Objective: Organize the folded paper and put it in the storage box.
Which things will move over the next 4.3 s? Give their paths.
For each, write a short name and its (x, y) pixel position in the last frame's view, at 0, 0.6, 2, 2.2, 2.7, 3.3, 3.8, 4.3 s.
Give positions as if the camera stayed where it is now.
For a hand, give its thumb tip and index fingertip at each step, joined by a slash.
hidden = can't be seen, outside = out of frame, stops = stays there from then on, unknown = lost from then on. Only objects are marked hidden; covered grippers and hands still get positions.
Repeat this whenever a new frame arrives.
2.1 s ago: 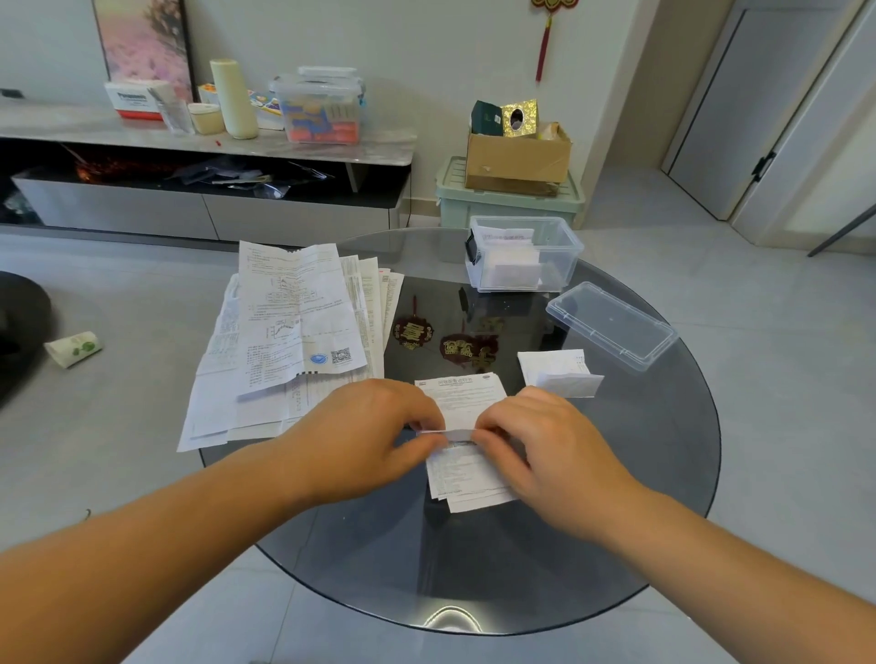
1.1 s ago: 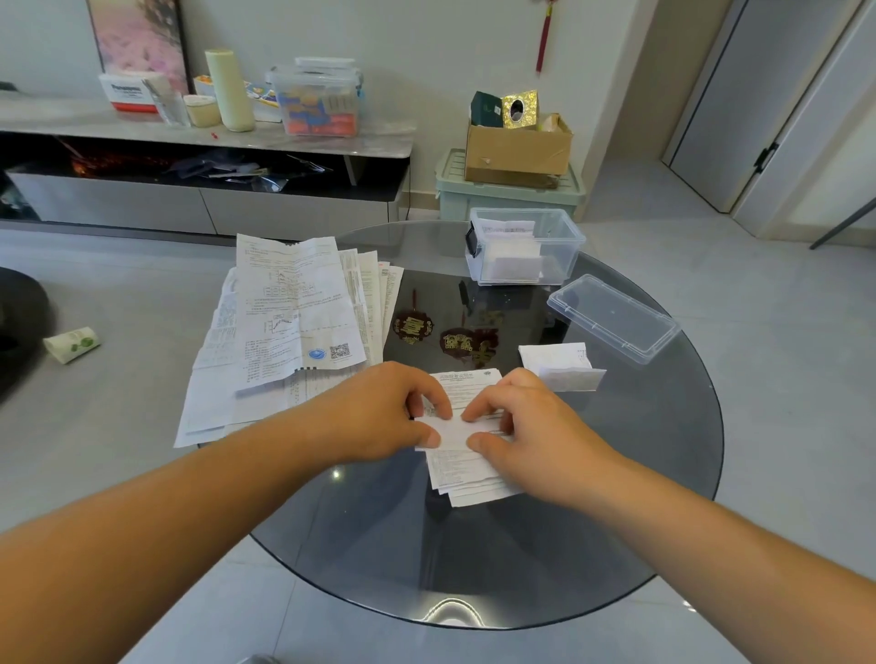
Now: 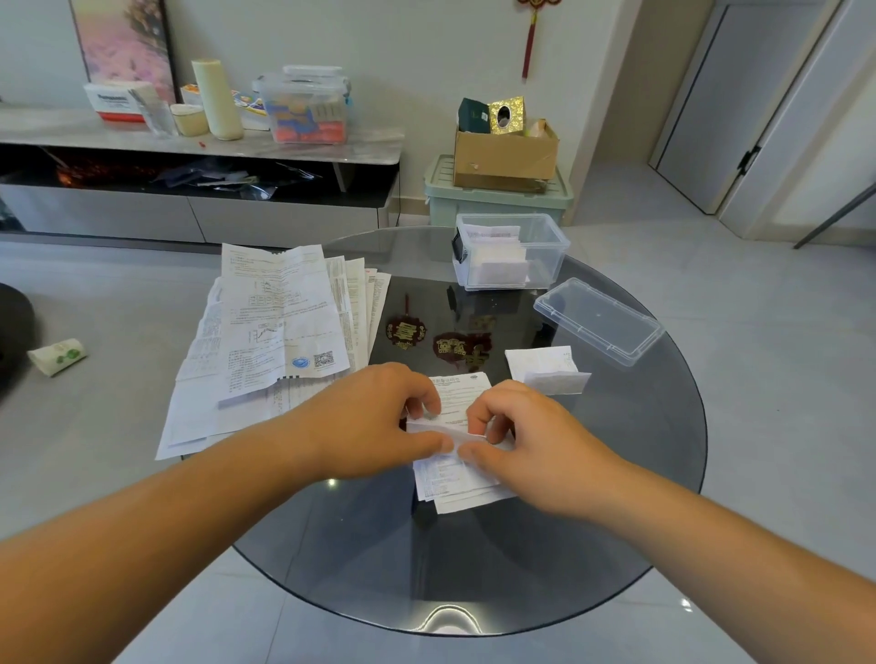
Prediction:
folded white paper slip: (446, 433) (499, 401) (546, 364) (548, 364) (551, 363) (549, 373) (551, 387) (551, 390)
folded white paper slip: (546, 370) (546, 370) (546, 370) (546, 370) (548, 378) (551, 388) (565, 394) (566, 399)
left hand: (454, 437)/(443, 405) (499, 415)/(479, 409) (548, 380)/(540, 346) (545, 385)/(534, 350) (547, 395)/(543, 355) (547, 396)/(542, 368) (542, 390)/(532, 374) (544, 391)/(537, 379)
right hand: (455, 445)/(474, 443) (501, 399)/(513, 415) (544, 376)/(537, 350) (546, 383)/(542, 349) (542, 392)/(542, 351) (544, 382)/(558, 373) (553, 390)/(562, 387) (548, 399)/(549, 366)

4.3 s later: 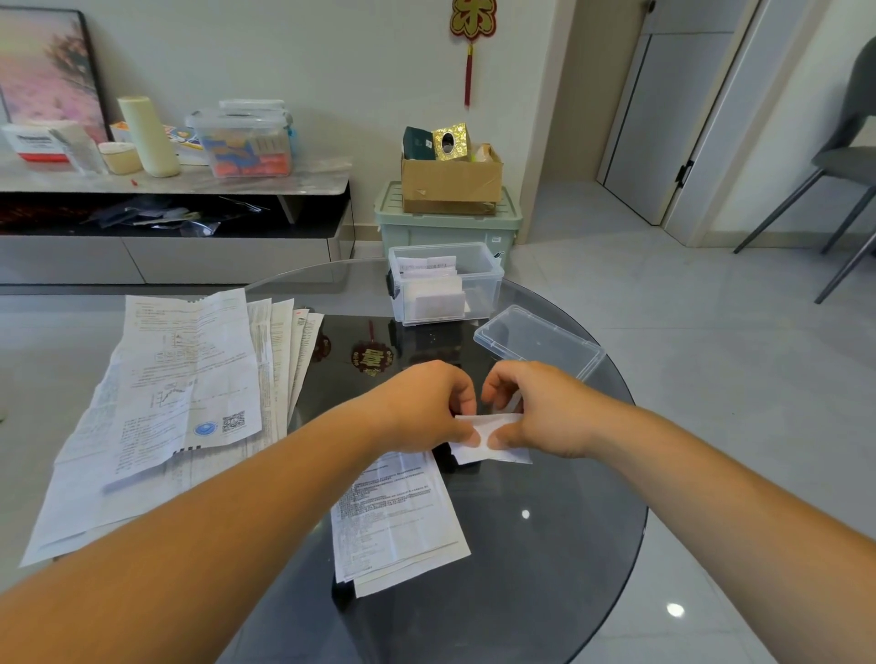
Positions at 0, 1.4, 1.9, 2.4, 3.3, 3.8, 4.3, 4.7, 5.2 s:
folded white paper slip: (487, 433) (483, 381) (464, 217) (447, 228) (441, 242) (435, 258) (434, 264) (436, 257) hidden
left hand: (481, 433)/(473, 421) (471, 376)/(464, 376) (448, 295)/(432, 244) (445, 299)/(427, 261) (438, 304)/(430, 272) (438, 300)/(432, 261) (438, 300)/(437, 257) (437, 296)/(430, 244) (436, 301)/(435, 252)
right hand: (485, 442)/(484, 406) (489, 370)/(485, 378) (472, 209)/(471, 221) (455, 221)/(452, 232) (447, 237)/(444, 244) (432, 254)/(433, 260) (435, 258)/(430, 262) (438, 246)/(433, 248) (419, 261)/(418, 260)

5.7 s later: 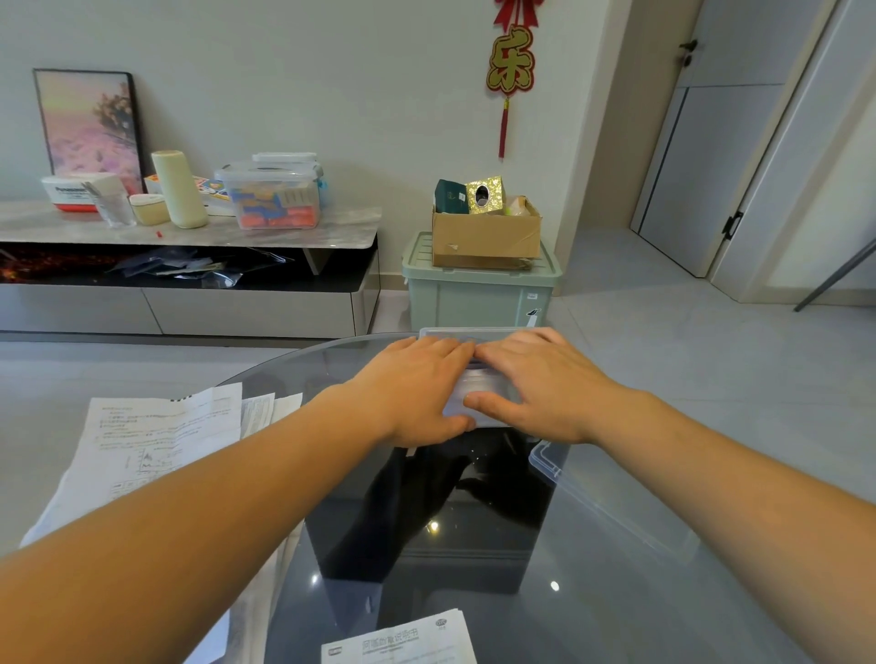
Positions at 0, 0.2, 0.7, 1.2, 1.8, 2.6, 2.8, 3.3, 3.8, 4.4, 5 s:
left hand: (478, 414)/(481, 347) (476, 421)/(480, 339) (429, 616)/(404, 599) outside outside outside outside outside outside outside/(403, 637) outside/(397, 658)
right hand: (466, 394)/(466, 357) (468, 394)/(467, 352) (501, 609)/(490, 582) outside outside outside outside outside outside/(435, 564) outside/(425, 630) outside/(418, 636)

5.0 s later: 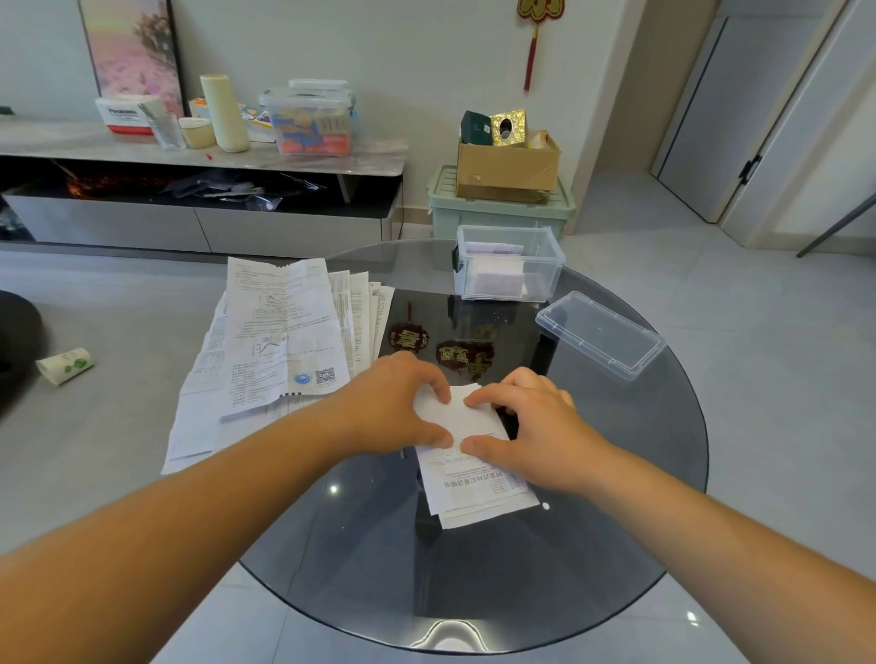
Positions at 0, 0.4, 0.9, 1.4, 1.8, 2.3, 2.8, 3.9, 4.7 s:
white receipt with blank back: (458, 415) (454, 389) (462, 354) (476, 421) (464, 403) (455, 417) (442, 424) (487, 419) (559, 376)
small stack of receipts: (469, 474) (469, 474) (469, 474) (469, 474) (469, 474) (469, 474) (469, 474) (486, 471) (506, 451)
left hand: (454, 436)/(451, 397) (451, 380)/(453, 357) (448, 337)/(449, 340) (466, 403)/(476, 388) (442, 384)/(443, 389) (469, 411)/(462, 385) (454, 435)/(436, 406) (483, 463)/(454, 407) (481, 471)/(482, 401)
right hand: (457, 434)/(462, 392) (457, 440)/(475, 362) (473, 378)/(484, 355) (492, 409)/(492, 413) (470, 464)/(478, 401) (471, 446)/(468, 445) (443, 432)/(450, 399) (490, 416)/(503, 409) (576, 353)/(571, 355)

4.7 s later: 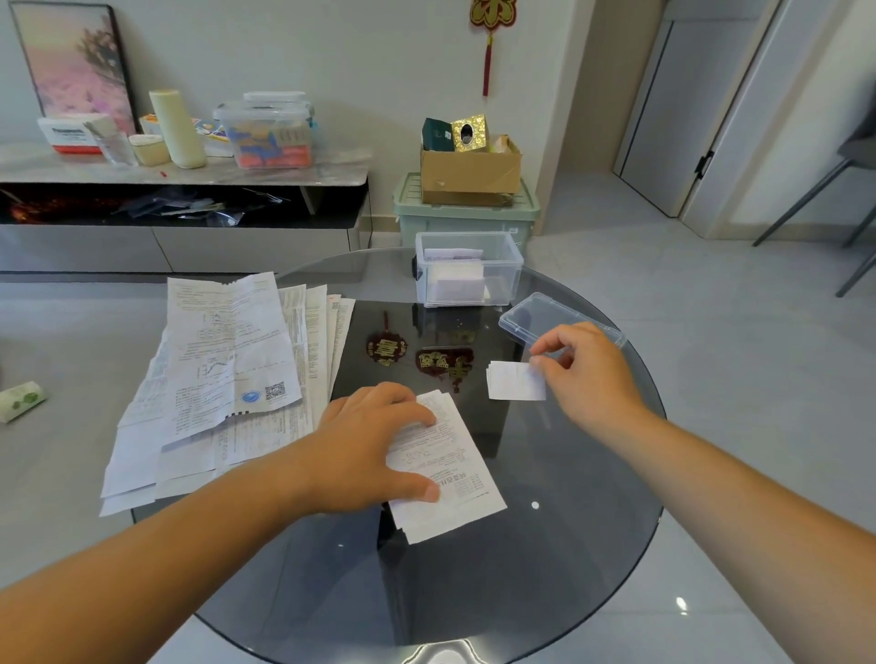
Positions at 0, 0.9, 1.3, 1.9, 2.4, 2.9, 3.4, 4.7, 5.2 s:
white receipt with printed text: (445, 461) (423, 441) (425, 416) (417, 425) (411, 425) (419, 414) (431, 404) (426, 439) (429, 448)
left hand: (443, 484)/(444, 411) (415, 481)/(406, 469) (405, 406)/(391, 414) (414, 443)/(418, 413) (406, 436)/(399, 401) (414, 405)/(412, 387) (417, 406)/(417, 400) (422, 455)/(420, 416) (404, 459)/(425, 427)
right hand: (537, 354)/(532, 357) (440, 493)/(436, 455) (436, 415)/(447, 360) (431, 445)/(421, 440) (428, 446)/(417, 431) (437, 429)/(432, 391) (454, 400)/(445, 398) (423, 454)/(426, 425) (442, 459)/(431, 424)

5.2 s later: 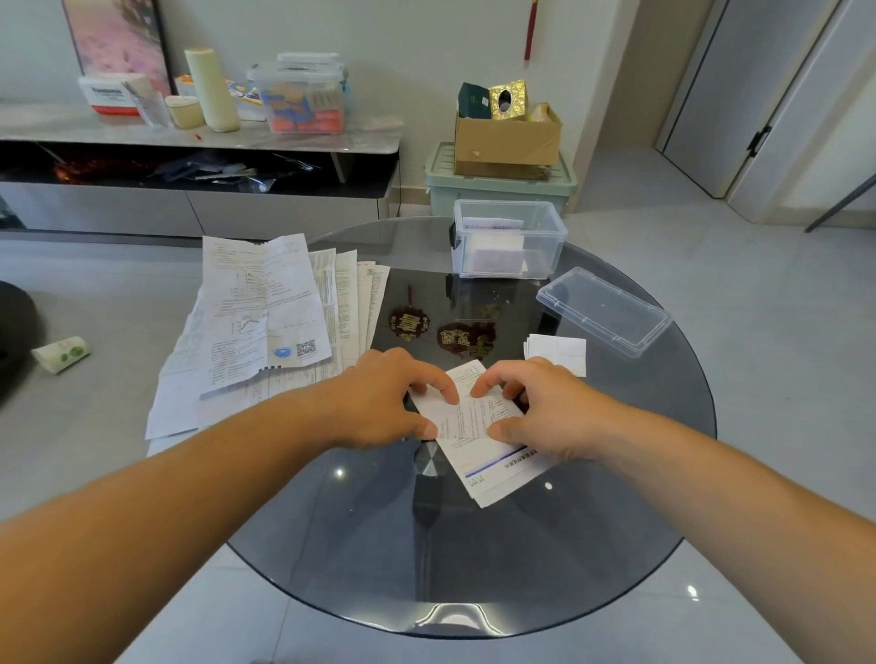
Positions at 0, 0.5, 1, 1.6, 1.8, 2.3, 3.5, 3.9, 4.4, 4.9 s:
white receipt with printed text: (464, 418) (464, 404) (497, 371) (565, 360) (562, 358) (556, 358) (558, 376) stops
small stack of receipts: (486, 460) (486, 460) (486, 460) (486, 460) (486, 460) (486, 460) (493, 438) (479, 473) stops
left hand: (441, 426)/(463, 396) (463, 415)/(453, 371) (491, 359)/(481, 364) (555, 356)/(547, 346) (552, 360)/(547, 330) (535, 376)/(510, 356) (513, 450)/(486, 405) (552, 413)/(554, 407) (551, 404)/(563, 384) (553, 421)/(559, 387)
right hand: (479, 429)/(469, 393) (469, 415)/(476, 381) (499, 383)/(504, 382) (586, 355)/(593, 335) (588, 354)/(592, 341) (592, 347)/(590, 337) (547, 412)/(551, 380) (564, 393)/(558, 388) (557, 381)/(560, 359) (555, 376)/(580, 331)

